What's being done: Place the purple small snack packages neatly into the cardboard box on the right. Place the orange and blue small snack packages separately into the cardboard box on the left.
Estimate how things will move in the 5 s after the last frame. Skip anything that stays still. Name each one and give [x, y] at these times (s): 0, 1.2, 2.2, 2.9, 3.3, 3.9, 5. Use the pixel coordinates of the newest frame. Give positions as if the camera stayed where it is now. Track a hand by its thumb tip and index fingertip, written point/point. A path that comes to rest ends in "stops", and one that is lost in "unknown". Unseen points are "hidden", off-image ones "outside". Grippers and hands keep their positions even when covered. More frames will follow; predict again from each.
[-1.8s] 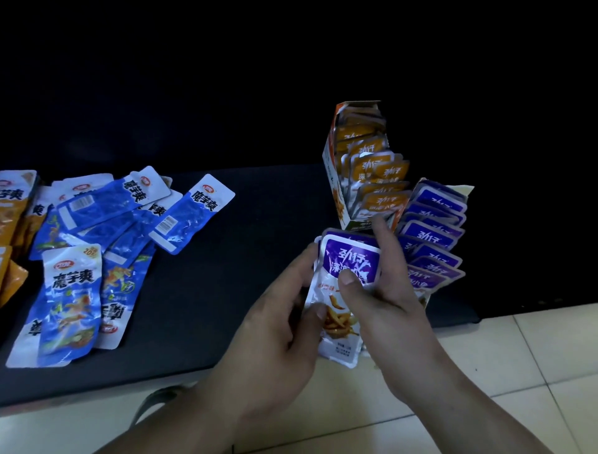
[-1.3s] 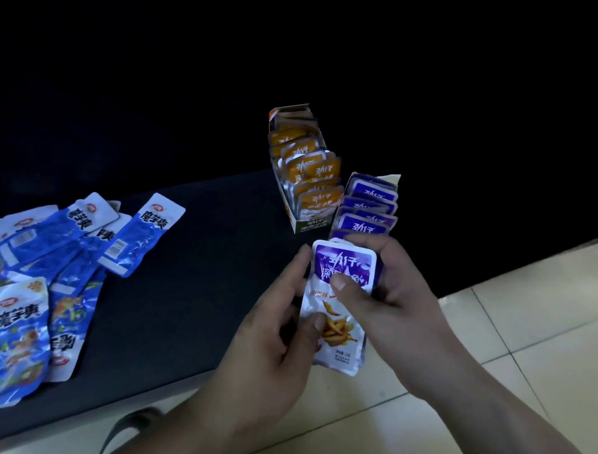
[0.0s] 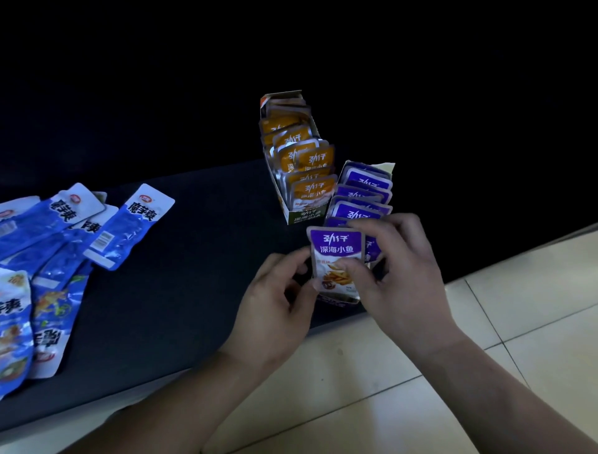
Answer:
stack of purple snack packets: [337, 262] [345, 265] [379, 226] [363, 167] stops
cardboard box of purple snack packets: [360, 220] [356, 219] [368, 190] [348, 144] stops
left hand: [315, 280]/[315, 244] [332, 285]/[324, 233] [332, 262]/[331, 217] [300, 235]/[295, 194] [268, 253]/[261, 221] unknown
right hand: [346, 259]/[358, 221] [341, 283]/[378, 223] [340, 286]/[360, 237] [322, 215]/[340, 174] [285, 251]/[278, 240] unknown

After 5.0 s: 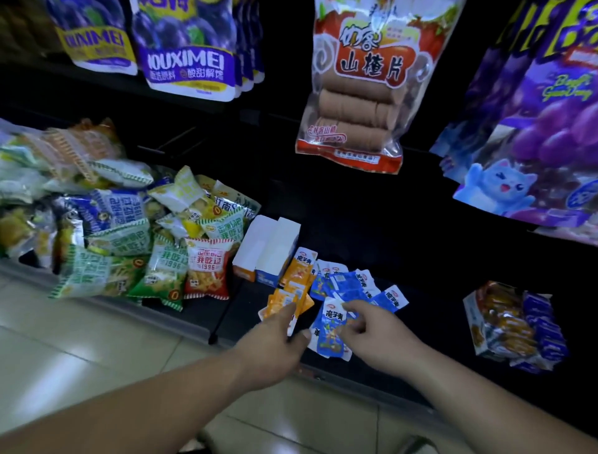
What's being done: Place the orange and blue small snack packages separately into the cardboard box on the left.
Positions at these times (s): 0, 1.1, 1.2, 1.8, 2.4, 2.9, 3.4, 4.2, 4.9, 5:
bunch of orange konjac snack packets: [283, 307] [283, 307] [279, 318] [278, 316] [310, 303] [279, 310] [294, 304] [313, 304] [288, 319] [293, 319]
left hand: [308, 325]/[295, 295] [275, 329]/[266, 311] [277, 333]/[269, 313] [260, 299]/[270, 302] [272, 305]/[268, 287] [268, 282]/[264, 274] [274, 317]/[275, 292] [255, 295]/[261, 285] [269, 279]/[271, 270] [271, 290]/[269, 282]
right hand: [336, 322]/[337, 307] [293, 310]/[290, 298] [294, 315]/[286, 297] [287, 305]/[277, 296] [309, 292]/[304, 281] [282, 292]/[278, 283] [292, 292]/[290, 263] [310, 293]/[306, 276] [282, 303]/[285, 281] [290, 300]/[294, 278]

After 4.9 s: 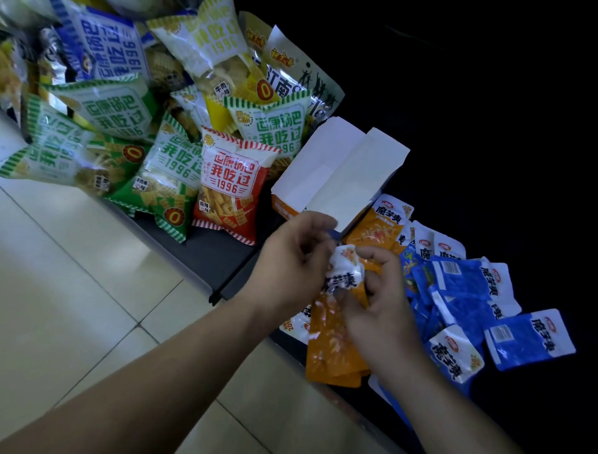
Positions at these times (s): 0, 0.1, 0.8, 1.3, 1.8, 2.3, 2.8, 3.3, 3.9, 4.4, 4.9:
bunch of orange konjac snack packets: [338, 314] [348, 314] [355, 311] [376, 313] [355, 315] [353, 326] [350, 270] [332, 213] [345, 179] [373, 187] [340, 160]
orange cardboard box with white interior: [314, 168] [314, 168] [314, 168] [314, 168] [314, 168] [314, 168] [314, 168] [314, 168] [313, 164] [318, 179] [318, 214]
left hand: [323, 238]/[331, 222] [322, 262]/[321, 244] [336, 319]/[343, 278] [324, 310]/[311, 285] [326, 295]/[328, 231] [337, 290]/[323, 245] [338, 297]/[335, 241] [315, 227]/[313, 183] [294, 203]/[310, 184] [321, 228]/[326, 228] [302, 203]/[303, 181]
right hand: [336, 290]/[353, 253] [352, 288]/[372, 252] [353, 290]/[372, 250] [381, 295]/[387, 258] [374, 289]/[362, 259] [367, 281]/[389, 238] [357, 242]/[374, 205] [339, 189]/[347, 141] [349, 161]/[369, 106] [384, 173]/[412, 117] [344, 147]/[362, 90]

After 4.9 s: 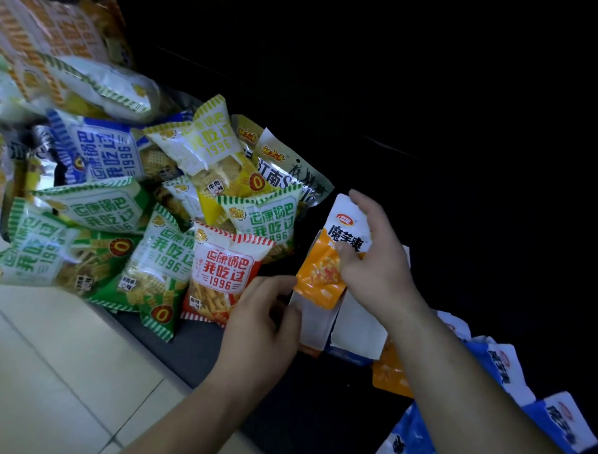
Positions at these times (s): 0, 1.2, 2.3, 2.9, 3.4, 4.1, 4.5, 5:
bunch of orange konjac snack packets: [392, 372] [392, 372] [412, 336] [448, 358] [441, 392] [426, 408] [412, 427] outside
orange cardboard box with white interior: [316, 309] [299, 285] stops
left hand: [299, 300]/[299, 277] [346, 352]/[344, 323] [398, 347]/[380, 310] [417, 371]/[420, 341] [428, 418]/[408, 340] outside/[408, 370] [371, 393]/[380, 365] [339, 438]/[322, 386]
right hand: [338, 241]/[352, 191] [384, 278]/[388, 264] [432, 367]/[431, 335] [440, 362]/[465, 328] [421, 340]/[460, 309] [403, 368]/[423, 311] [389, 390]/[423, 320] [363, 424]/[390, 368]

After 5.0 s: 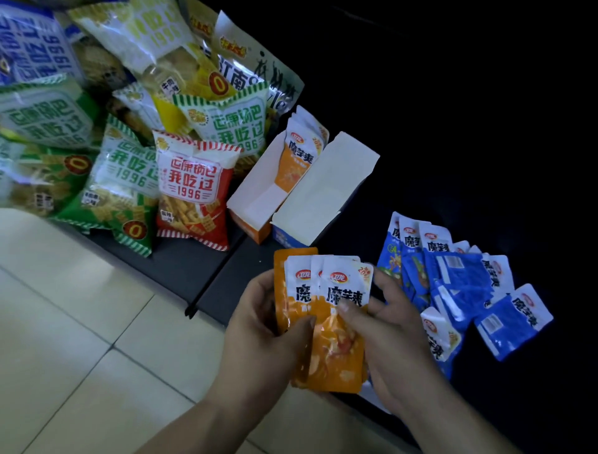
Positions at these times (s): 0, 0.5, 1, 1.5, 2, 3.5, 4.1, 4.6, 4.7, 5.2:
bunch of orange konjac snack packets: [327, 320] [325, 313] [323, 319] [319, 316] [328, 317] [327, 322] [330, 325] [328, 314] [330, 307] [312, 290]
left hand: [311, 319]/[295, 277] [281, 300]/[283, 278] [304, 309]/[295, 289] [294, 304]/[281, 282] [297, 306]/[288, 285] [310, 300]/[306, 272] [316, 337]/[305, 288] [330, 336]/[295, 262] [328, 336]/[299, 256] [291, 295]/[299, 233]
right hand: [334, 308]/[361, 264] [351, 308]/[373, 263] [335, 322]/[351, 268] [340, 314]/[350, 271] [350, 312]/[371, 278] [337, 321]/[348, 263] [332, 325]/[339, 260] [321, 331]/[357, 246] [320, 326]/[361, 238] [325, 270]/[321, 192]

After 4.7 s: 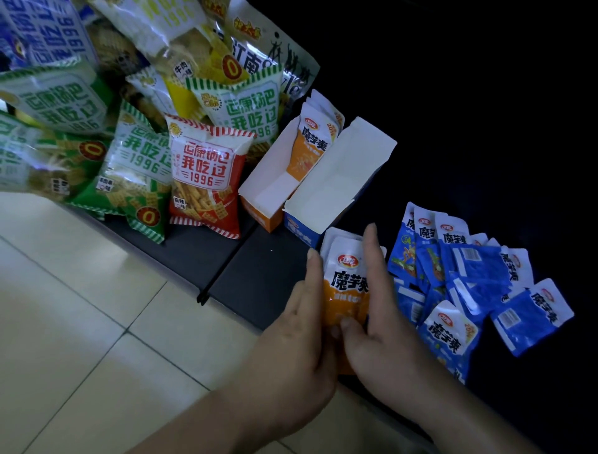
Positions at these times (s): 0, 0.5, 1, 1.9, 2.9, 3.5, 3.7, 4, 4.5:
bunch of orange konjac snack packets: [346, 295] [332, 280] [288, 201] [336, 182] [310, 161] [309, 175] [306, 173] [305, 168] [305, 168]
orange cardboard box with white interior: [277, 175] [277, 175] [277, 175] [281, 169] [305, 200] [302, 196] [302, 192] [293, 184] [286, 184]
blue cardboard box with white interior: [340, 180] [340, 180] [340, 180] [340, 180] [340, 180] [340, 180] [340, 180] [357, 196] [349, 190]
left hand: [343, 325]/[315, 243] [306, 281]/[314, 219] [240, 194]/[236, 156] [270, 209]/[277, 197] [289, 221]/[291, 179] [286, 207]/[291, 170] [303, 213]/[304, 180] [291, 215]/[293, 185] [310, 243]/[312, 223]
right hand: [334, 315]/[379, 225] [342, 256]/[339, 176] [299, 168]/[288, 115] [352, 169]/[347, 133] [317, 145]/[287, 118] [316, 152]/[324, 80] [324, 152]/[332, 93] [353, 138]/[380, 85] [373, 215]/[387, 177]

